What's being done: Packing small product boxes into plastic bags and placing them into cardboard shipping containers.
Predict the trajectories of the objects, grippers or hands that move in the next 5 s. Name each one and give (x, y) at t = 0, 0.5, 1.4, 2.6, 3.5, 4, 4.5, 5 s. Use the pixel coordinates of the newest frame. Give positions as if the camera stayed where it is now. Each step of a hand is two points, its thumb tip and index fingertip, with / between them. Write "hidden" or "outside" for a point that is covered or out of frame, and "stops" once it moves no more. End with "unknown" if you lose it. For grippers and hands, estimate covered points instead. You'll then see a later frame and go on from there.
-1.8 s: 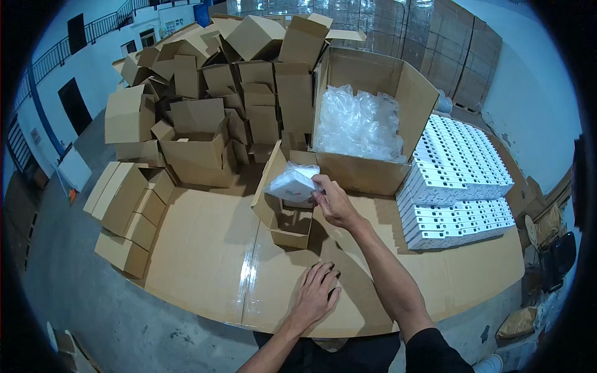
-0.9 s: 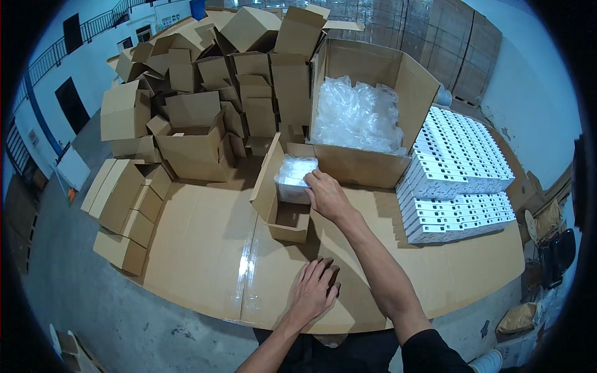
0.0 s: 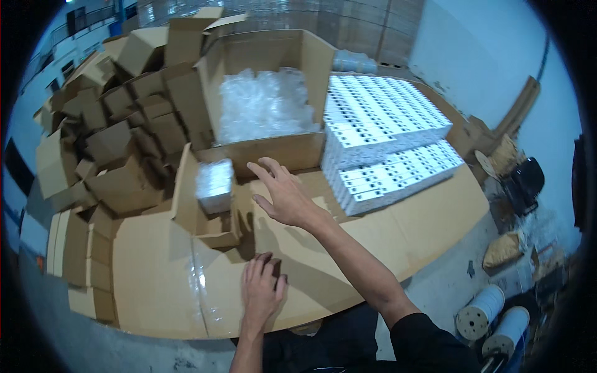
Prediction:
small white box with red logo: hidden hidden (390, 156) (288, 208) (293, 223) stops
left hand: (284, 278)/(278, 262) (280, 279)/(275, 263) (277, 277)/(273, 263) (277, 221)/(270, 203) (277, 235)/(273, 219) (268, 228)/(259, 210) (262, 96)/(257, 90) (236, 82)/(236, 80)
right hand: (259, 198)/(255, 165) (387, 150)/(392, 128) (393, 163)/(391, 150) (304, 219)/(301, 211) (307, 230)/(313, 219) (318, 238)/(316, 218) (315, 240)/(316, 216) (315, 243)/(315, 222)

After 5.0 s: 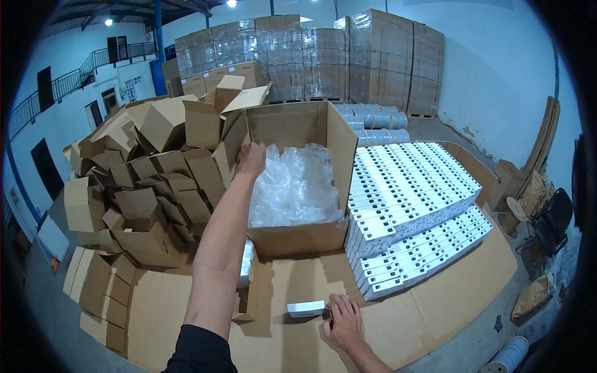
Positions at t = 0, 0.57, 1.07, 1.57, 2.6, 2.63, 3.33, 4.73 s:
clear plastic bag: hidden (271, 128) (285, 138) (299, 326) (299, 342) (299, 343) (296, 347) (300, 350)
left hand: (259, 157)/(259, 154) (254, 128)/(252, 124) (263, 162)/(266, 155) (283, 343)/(284, 333) (280, 337)/(285, 339) (282, 336)/(286, 339) (273, 335)/(275, 331) (293, 342)/(288, 338)
right hand: (329, 321)/(331, 301) (328, 319)/(330, 302) (328, 317)/(331, 302) (323, 333)/(326, 323) (310, 336)/(313, 334) (310, 336)/(314, 335) (312, 333)/(311, 338) (295, 348)/(299, 337)

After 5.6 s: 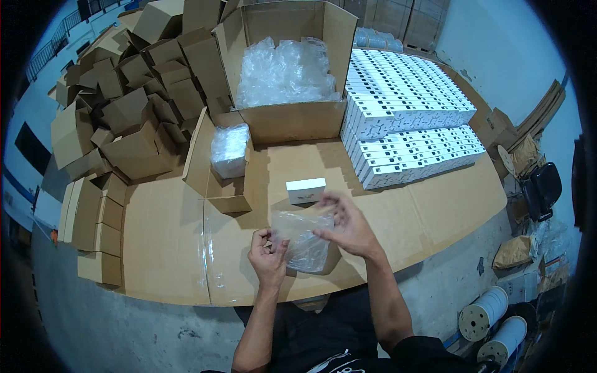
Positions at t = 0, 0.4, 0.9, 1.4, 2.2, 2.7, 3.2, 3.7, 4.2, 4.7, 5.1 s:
small white box with red logo: (306, 191) (306, 191) (306, 191) (306, 191) (322, 168) (307, 183) (308, 200) (302, 198) (297, 198) (299, 211) (297, 217)
clear plastic bag: (302, 241) (302, 224) (299, 233) (291, 222) (299, 226) (299, 228) (299, 231) (293, 229) (294, 237) stops
left hand: (289, 237)/(274, 231) (304, 246)/(288, 228) (297, 244)/(289, 231) (295, 240)/(286, 228) (296, 243)/(288, 231) (295, 243)/(286, 230) (295, 243)/(286, 230) (292, 240)/(282, 225) (294, 242)/(284, 221) (269, 226)/(281, 228) (279, 223)/(283, 223)
right hand: (314, 234)/(317, 202) (309, 244)/(309, 243) (311, 239)/(308, 233) (324, 221)/(321, 209) (338, 180)/(345, 175) (328, 189)/(334, 183) (327, 194)/(331, 186) (322, 192)/(324, 188) (318, 195)/(322, 193) (317, 201)/(322, 196) (313, 205)/(317, 198)

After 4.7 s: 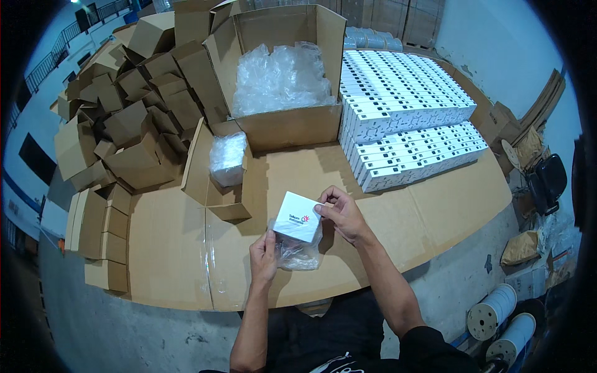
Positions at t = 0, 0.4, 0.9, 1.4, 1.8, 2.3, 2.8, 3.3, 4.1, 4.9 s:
clear plastic bag: (298, 246) (298, 243) (292, 232) (291, 219) (289, 213) (294, 215) (296, 221) (299, 219) stops
left hand: (270, 232)/(282, 233) (280, 228)/(285, 228) (265, 218)/(276, 213) (261, 207)/(270, 195) (260, 205)/(274, 194) (263, 204)/(274, 196) (289, 220)/(286, 216) (284, 212)/(282, 214) (280, 207)/(271, 204) (296, 219)/(293, 211)
right hand: (317, 206)/(322, 201) (313, 210)/(316, 203) (311, 210)/(311, 209) (316, 204)/(315, 202) (318, 205)/(318, 201) (309, 213)/(305, 202) (314, 215)/(308, 211) (314, 212)/(318, 214) (311, 216)/(307, 205) (312, 217)/(310, 205)

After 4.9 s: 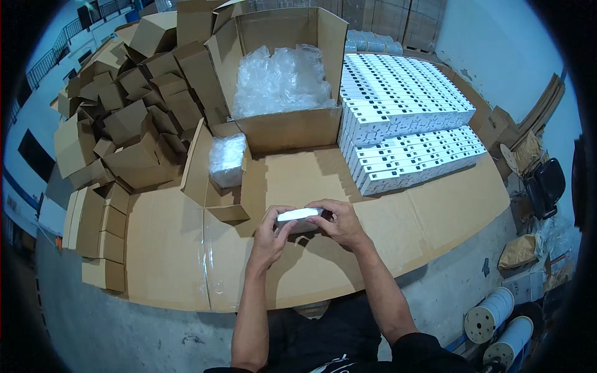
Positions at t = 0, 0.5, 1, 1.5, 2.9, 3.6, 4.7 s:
small white box with red logo: (298, 220) (298, 221) (278, 159) (231, 170) (227, 181) (220, 183) (220, 183)
clear plastic bag: (298, 220) (298, 221) (275, 159) (229, 170) (227, 181) (220, 183) (220, 183)
left hand: (294, 222)/(291, 213) (294, 226)/(291, 214) (298, 254)/(281, 230) (300, 253)/(286, 231) (300, 253)/(287, 232) (289, 254)/(281, 232) (293, 232)/(285, 213)
right hand: (311, 219)/(309, 208) (315, 219)/(313, 209) (299, 168)/(296, 161) (251, 164)/(247, 155) (241, 175)/(240, 169) (376, 135)/(380, 108) (367, 162)/(362, 144)

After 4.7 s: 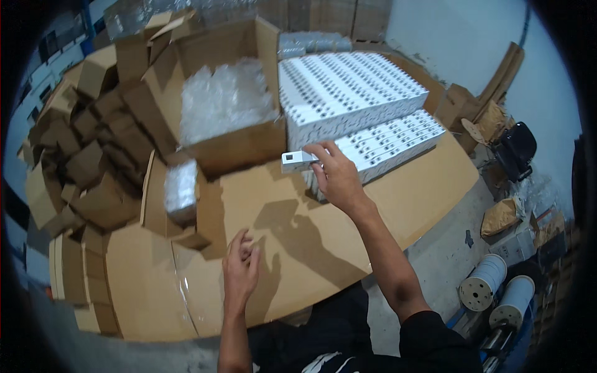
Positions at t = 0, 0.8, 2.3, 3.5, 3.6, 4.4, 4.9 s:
small white box with red logo: (299, 160) (255, 204) (260, 211) stops
clear plastic bag: hidden hidden hidden (233, 67) (238, 142) (269, 239) (270, 250)
left hand: (257, 249)/(246, 232) (246, 216)/(239, 201) (233, 86)/(229, 83) (214, 70)/(217, 71) (218, 140)/(224, 138) (238, 243)/(241, 241) (256, 253)/(256, 246)
right hand: (316, 169)/(307, 152) (277, 211)/(279, 205) (290, 230)/(291, 208) (289, 231)/(292, 217) (294, 215)/(295, 209) (288, 245)/(289, 248) (278, 247)/(278, 245)

